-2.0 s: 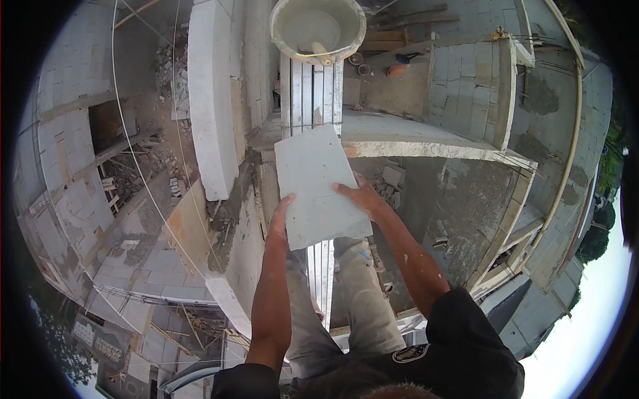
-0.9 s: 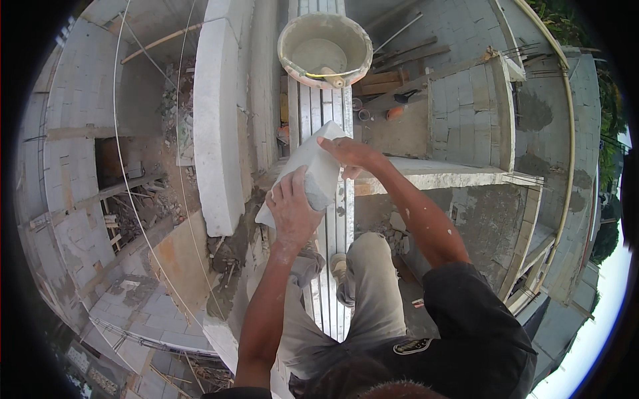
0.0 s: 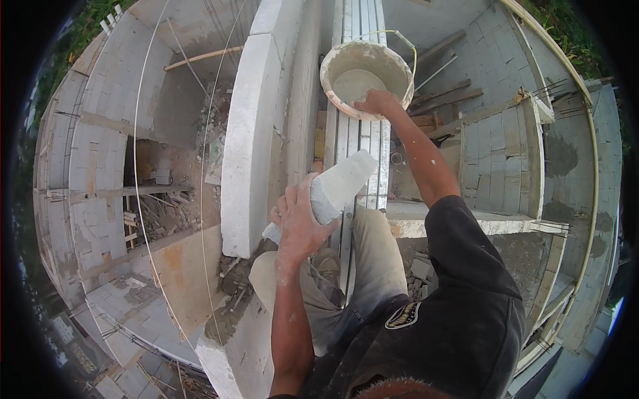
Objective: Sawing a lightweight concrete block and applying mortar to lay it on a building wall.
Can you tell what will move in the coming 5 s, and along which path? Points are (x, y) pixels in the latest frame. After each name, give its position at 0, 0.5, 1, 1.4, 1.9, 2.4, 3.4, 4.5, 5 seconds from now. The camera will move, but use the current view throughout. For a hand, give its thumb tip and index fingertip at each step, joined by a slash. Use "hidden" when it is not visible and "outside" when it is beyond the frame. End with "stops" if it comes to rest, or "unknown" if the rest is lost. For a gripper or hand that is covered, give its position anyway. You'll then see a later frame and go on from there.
light grey concrete block: (329, 192) (330, 188) (323, 188) (322, 190) (321, 218) (324, 219) (324, 212) (332, 198) (330, 193)
trowel with wooden handle: (361, 99) (372, 83) (373, 99) (367, 90) (277, 126) (229, 195) (222, 132) (375, 82) (376, 100)
left hand: (335, 226)/(310, 177) (337, 224)/(310, 179) (329, 223)/(295, 183) (331, 221)/(297, 181) (350, 226)/(321, 189) (358, 223)/(331, 188) (358, 222)/(328, 185) (340, 226)/(316, 182) (336, 228)/(311, 183)
right hand: (361, 104)/(368, 97) (380, 95)/(377, 93) (379, 109)/(379, 98) (387, 116)/(388, 102) (342, 111)/(322, 95) (260, 132)/(241, 148) (267, 93)/(249, 103) (395, 90)/(393, 85) (380, 106)/(380, 101)

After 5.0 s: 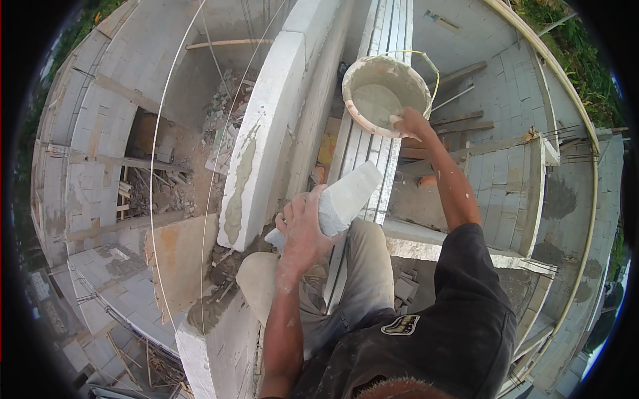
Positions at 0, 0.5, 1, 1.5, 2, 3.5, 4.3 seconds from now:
light grey concrete block: (335, 201) (336, 207) (349, 211) (341, 221) (345, 219) (322, 198) (324, 188)
trowel with wooden handle: (393, 118) (376, 111) (249, 163) (252, 198) (296, 193) (381, 236) (387, 116)
left hand: (335, 236)/(318, 188) (338, 240)/(318, 195) (356, 263)/(329, 236) (346, 265)/(322, 237) (347, 256)/(319, 224) (308, 214)/(284, 164) (315, 207)/(288, 159)
right hand: (395, 124)/(396, 120) (386, 137)/(391, 125) (253, 170)/(248, 170) (259, 204)/(255, 204) (327, 221)/(319, 204) (402, 239)/(390, 250) (390, 120)/(396, 118)

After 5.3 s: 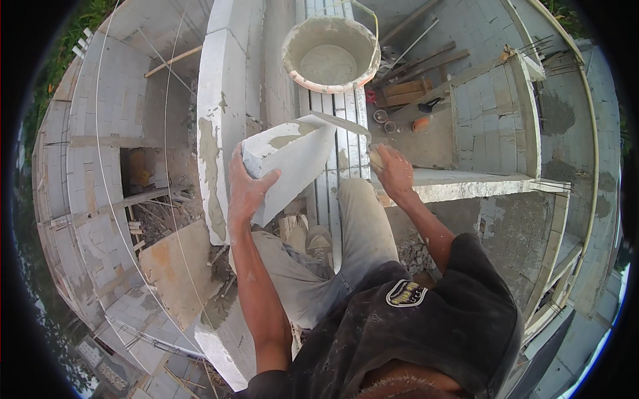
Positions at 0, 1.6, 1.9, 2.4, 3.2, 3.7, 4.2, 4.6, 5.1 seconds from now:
light grey concrete block: (288, 162) (293, 158) (291, 161) (294, 168) (302, 171) (298, 169) (318, 173) (301, 186) (303, 174)
trowel with wooden handle: (357, 135) (327, 72) (360, 74) (330, 157) (354, 132) (376, 172) (356, 68) (341, 69) (341, 69)
left hand: (276, 175)/(239, 146) (285, 183)/(248, 148) (281, 185)/(245, 147) (288, 196)/(257, 153) (293, 206)/(269, 161) (287, 203)/(264, 159) (310, 205)/(290, 160) (331, 189)/(301, 149) (313, 196)/(277, 171)
right hand: (372, 167)/(374, 151) (339, 75)/(340, 70) (379, 91)/(379, 93) (357, 186)/(355, 168) (376, 153)/(373, 142) (395, 170)/(393, 181) (359, 76)/(369, 69) (333, 194)/(296, 150) (339, 164)/(286, 145)

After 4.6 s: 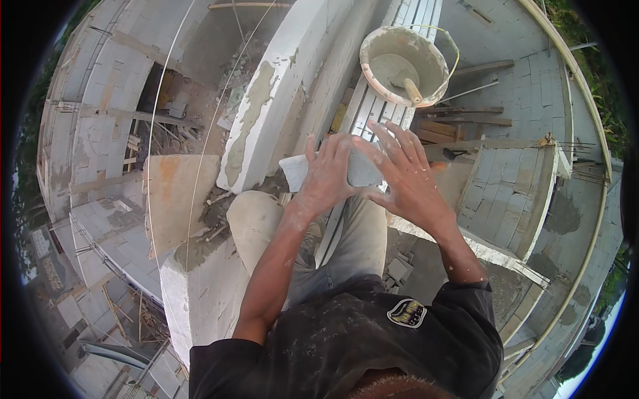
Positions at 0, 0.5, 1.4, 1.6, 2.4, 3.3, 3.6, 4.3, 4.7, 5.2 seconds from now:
light grey concrete block: (337, 170) (344, 159) (433, 164) (481, 128) hidden (205, 54) (224, 83) (233, 80) (241, 89) (237, 102)
left hand: (362, 185)/(355, 136) (343, 183)/(325, 145) (383, 154)/(415, 156) (423, 113)/(460, 118) unknown
right hand: (368, 189)/(362, 133) (377, 167)/(342, 125) (434, 210)/(400, 209) (479, 223)/(449, 214) (459, 127)/(461, 110) (407, 213)/(404, 197) (400, 223)/(398, 207) (396, 227)/(394, 212) stops

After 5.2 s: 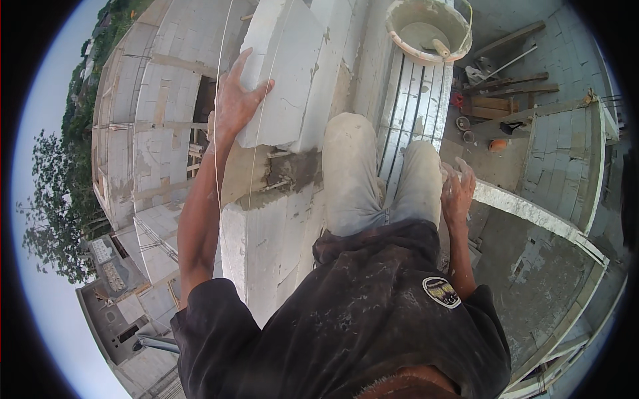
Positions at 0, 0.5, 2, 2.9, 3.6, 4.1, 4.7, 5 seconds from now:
left hand: (273, 84)/(249, 51) (268, 89)/(244, 53) (256, 89)/(244, 68) (286, 58)/(265, 36) (272, 74)/(268, 40) (275, 75)/(272, 42) (276, 73)/(271, 40) (251, 55)/(243, 43)
right hand: (451, 181)/(446, 164) (452, 181)/(447, 165) (449, 178)/(446, 161) (443, 176)/(440, 159) (442, 175)/(438, 158) (440, 175)/(435, 161) (436, 167)/(431, 151) (428, 60)/(434, 47)

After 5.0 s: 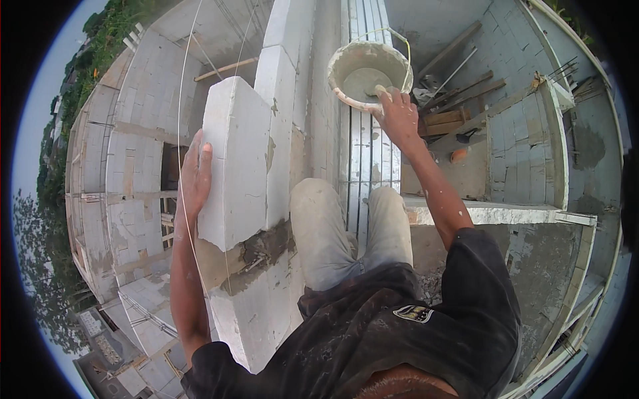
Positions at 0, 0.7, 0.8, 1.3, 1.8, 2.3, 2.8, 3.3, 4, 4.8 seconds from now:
light grey concrete block: (234, 162) (235, 161) (235, 161) (238, 160) (240, 160) (236, 163) (238, 164) (240, 166) (228, 194) (237, 184)
trowel with wooden handle: (377, 91) (377, 81) (386, 88) (395, 119) (379, 124) (343, 160) (298, 161) (300, 208) (305, 238) (283, 224)
left hand: (208, 146)/(198, 130) (212, 160)/(201, 140) (212, 161)/(201, 142) (210, 158)/(200, 141) (213, 155)/(203, 139) (211, 155)/(198, 137) (213, 154)/(200, 137) (213, 153)/(201, 135) (205, 153)/(203, 140) (217, 148)/(214, 128)
right hand: (376, 110)/(380, 96) (395, 85)/(394, 82) (400, 91)/(400, 85) (406, 157)/(411, 140) (386, 129)/(377, 133) (349, 192)/(362, 181) (306, 197)/(315, 179) (320, 242)/(322, 221) (345, 258)/(336, 238) (294, 220)/(301, 214)

